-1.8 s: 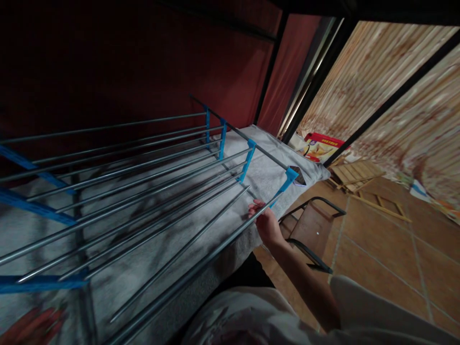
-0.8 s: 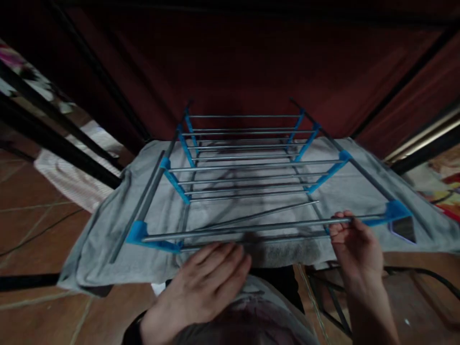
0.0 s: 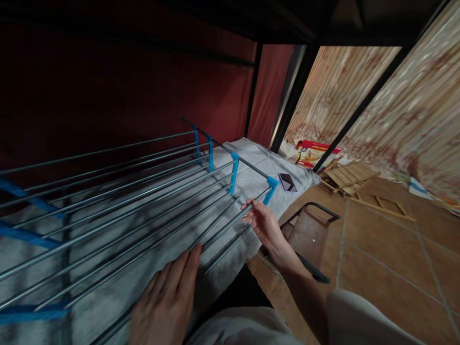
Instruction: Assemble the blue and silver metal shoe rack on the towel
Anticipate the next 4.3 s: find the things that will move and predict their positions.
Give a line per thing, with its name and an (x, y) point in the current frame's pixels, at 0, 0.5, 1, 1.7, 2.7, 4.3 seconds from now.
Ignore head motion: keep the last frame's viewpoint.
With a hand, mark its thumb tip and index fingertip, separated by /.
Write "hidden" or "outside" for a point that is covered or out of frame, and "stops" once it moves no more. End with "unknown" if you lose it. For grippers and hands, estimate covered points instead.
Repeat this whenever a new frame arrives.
blue and silver metal shoe rack: (155, 206) (157, 204) (155, 206) (156, 207) (156, 208) (134, 227)
left hand: (188, 279)/(198, 251) (188, 274)/(199, 249) (187, 276)/(198, 251) (186, 276)/(196, 252) (184, 276)/(196, 253) (186, 279)/(179, 262)
right hand: (253, 201)/(247, 203) (276, 198)/(282, 188) (266, 194)/(271, 186) (267, 189)/(272, 190) (269, 193)/(271, 192) unknown

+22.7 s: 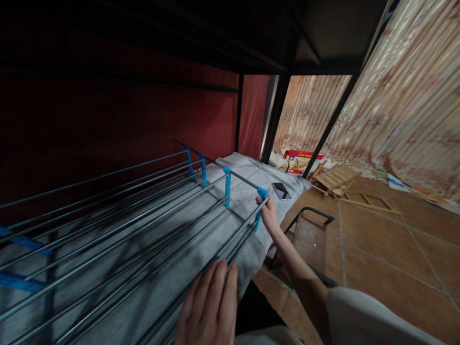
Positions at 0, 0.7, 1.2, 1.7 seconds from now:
blue and silver metal shoe rack: (151, 225) (168, 218) (167, 220) (167, 221)
left hand: (222, 295)/(234, 269) (216, 256)/(226, 233) stops

